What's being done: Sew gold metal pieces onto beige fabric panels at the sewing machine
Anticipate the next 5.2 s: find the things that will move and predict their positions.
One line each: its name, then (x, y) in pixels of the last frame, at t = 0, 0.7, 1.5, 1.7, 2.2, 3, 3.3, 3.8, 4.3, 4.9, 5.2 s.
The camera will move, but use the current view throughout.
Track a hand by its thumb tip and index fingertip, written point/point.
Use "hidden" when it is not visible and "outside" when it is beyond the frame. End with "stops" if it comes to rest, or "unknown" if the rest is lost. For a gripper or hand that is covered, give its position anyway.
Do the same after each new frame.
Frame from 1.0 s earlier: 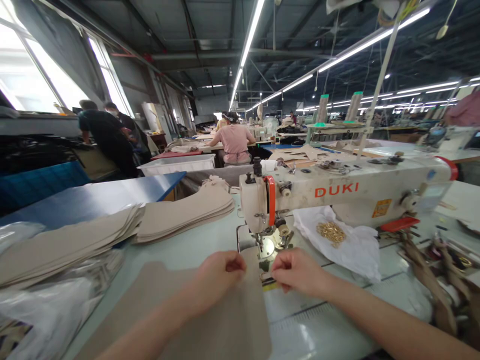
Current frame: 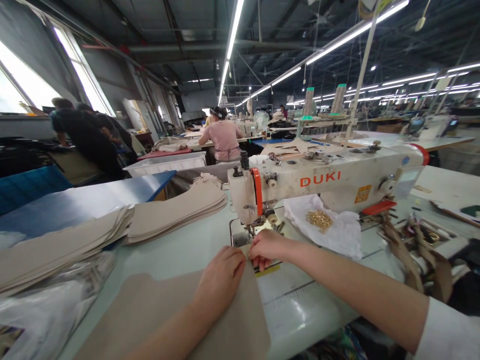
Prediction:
beige fabric panel: (179, 318) (182, 314) (182, 309) (183, 307) (182, 308) (185, 301) (195, 286) (197, 280) (195, 291) (195, 290) (194, 286)
small beige fabric loop with gold ring: (247, 256) (249, 258) (250, 261) (250, 261) (250, 260) (251, 249) (253, 241) (253, 238) (252, 243) stops
left hand: (243, 260)/(248, 268) (243, 260)/(249, 267) (246, 257)/(249, 266) (247, 257)/(250, 265) (248, 258)/(250, 265) (251, 254)/(255, 255) (254, 243)/(257, 247) (253, 238)/(257, 241) (247, 249)/(254, 241) stops
right hand: (251, 261)/(252, 261) (268, 293)/(262, 291) (254, 293)/(254, 292) (253, 293)/(254, 293) (254, 290)/(254, 286) (257, 268)/(256, 266) (259, 257)/(258, 257) (260, 254)/(256, 253) (261, 266)/(258, 264) stops

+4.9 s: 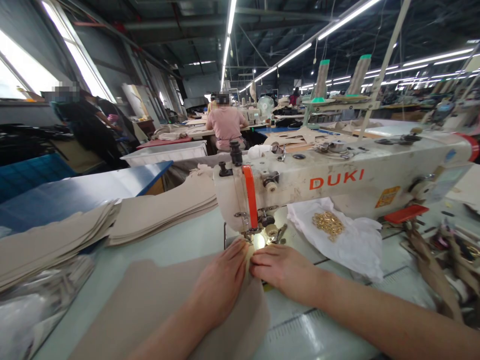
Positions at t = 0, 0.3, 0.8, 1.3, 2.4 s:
beige fabric panel: (179, 308) (177, 302) (179, 301) (180, 302) (149, 155)
left hand: (245, 261)/(254, 249) (243, 261)/(253, 249) (245, 256)/(251, 247) (245, 256)/(251, 244) (115, 198)/(136, 181)
right hand: (257, 280)/(255, 277) (257, 278)/(255, 276) (256, 275)/(254, 272) (256, 273)/(254, 272) (244, 295)/(243, 301)

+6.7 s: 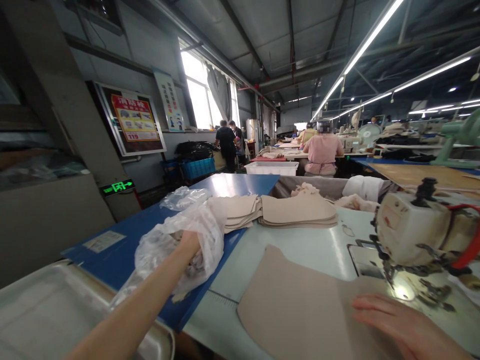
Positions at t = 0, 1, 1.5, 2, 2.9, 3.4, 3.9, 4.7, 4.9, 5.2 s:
beige fabric panel: (311, 312) (311, 312) (309, 315) (337, 300) (329, 283) stops
small beige fabric strip: hidden hidden hidden (329, 262) (381, 270) (383, 276) (381, 282) (431, 324) (426, 324) (432, 325)
translucent plastic bag of fabric strips: hidden (186, 249) (222, 237) (275, 220) stops

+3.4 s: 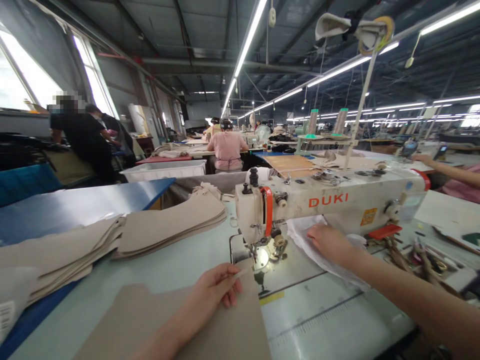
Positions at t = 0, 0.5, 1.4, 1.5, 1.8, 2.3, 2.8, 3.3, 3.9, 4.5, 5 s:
small beige fabric strip: (241, 272) (240, 279) (251, 313) (251, 312) (256, 309) (266, 294) (268, 292) (254, 279) (250, 274) (255, 286) (252, 283)
small gold metal ring: hidden hidden hidden hidden hidden hidden hidden hidden hidden (284, 269) (258, 280)
left hand: (242, 276)/(241, 280) (244, 280)/(238, 286) outside/(243, 330) (227, 355)/(242, 329) (237, 328)/(246, 303) (258, 299)/(264, 299) (264, 299)/(269, 297) (254, 282)/(253, 290) (253, 277)/(247, 279) (254, 288)/(255, 293) (246, 292)/(251, 298)
right hand: (316, 237)/(312, 243) (318, 241)/(313, 248) (269, 335)/(253, 323) (264, 331)/(255, 329) (266, 319)/(264, 315) (270, 301)/(272, 298) (277, 289)/(273, 292) (298, 265)/(291, 268) (311, 243)/(311, 245) (289, 269)/(284, 271) (256, 280)/(264, 282)

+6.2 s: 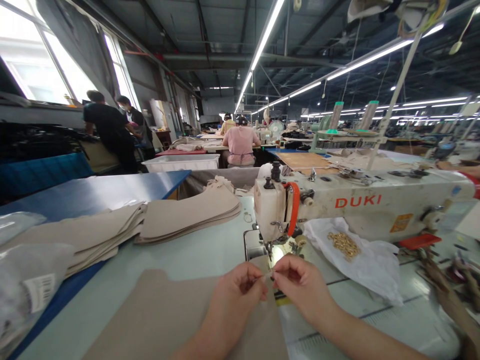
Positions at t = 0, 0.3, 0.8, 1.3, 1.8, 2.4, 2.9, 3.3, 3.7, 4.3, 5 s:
beige fabric panel: (192, 318) (192, 318) (192, 318) (192, 318) (192, 318) (192, 318) (192, 318) (192, 318) (193, 337) (196, 346) (197, 341)
small beige fabric strip: (267, 276) (267, 278) (265, 281) (264, 281) (262, 292) (266, 281) (266, 280) (268, 283) (264, 276) (268, 272) (268, 280)
small gold metal ring: (271, 276) (268, 277) (267, 281) (267, 279) (262, 291) (264, 279) (263, 280) (264, 283) (259, 277) hidden hidden
left hand: (264, 282)/(263, 288) (269, 278)/(264, 285) (270, 274)/(262, 279) (272, 281)/(264, 279) (255, 296)/(258, 294) (267, 284)/(259, 280) (260, 286)/(261, 286) (260, 285)/(262, 283) (253, 295)/(258, 273) (266, 281)/(270, 292) (264, 280)/(270, 289)
right hand: (273, 278)/(274, 278) (274, 279)/(267, 281) (264, 282)/(270, 281) (268, 278)/(271, 279) (267, 300)/(272, 293) (270, 283)/(275, 284) (268, 283)/(271, 280) (274, 285)/(276, 289) (268, 279)/(273, 283) (270, 279)/(275, 282) (290, 333)/(284, 327)

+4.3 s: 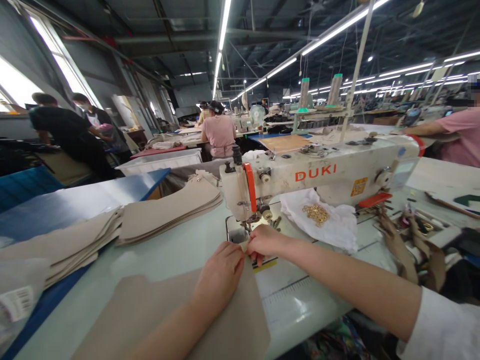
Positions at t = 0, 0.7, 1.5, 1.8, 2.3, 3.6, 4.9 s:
beige fabric panel: (176, 318) (176, 316) (178, 309) (178, 310) (176, 312) (194, 278) (190, 283)
small beige fabric strip: (245, 249) (245, 255) (247, 256) (248, 256) (246, 254) (249, 234) (249, 238)
left hand: (243, 256)/(248, 265) (241, 256)/(247, 263) (246, 255)/(248, 263) (246, 255)/(248, 263) (243, 259)/(249, 263) (247, 235)/(253, 238) (244, 247)/(251, 238)
right hand: (249, 255)/(251, 256) (264, 293)/(260, 289) (252, 284)/(252, 285) (253, 285)/(252, 285) (254, 277)/(251, 274) (257, 250)/(254, 251) (256, 255)/(256, 256)

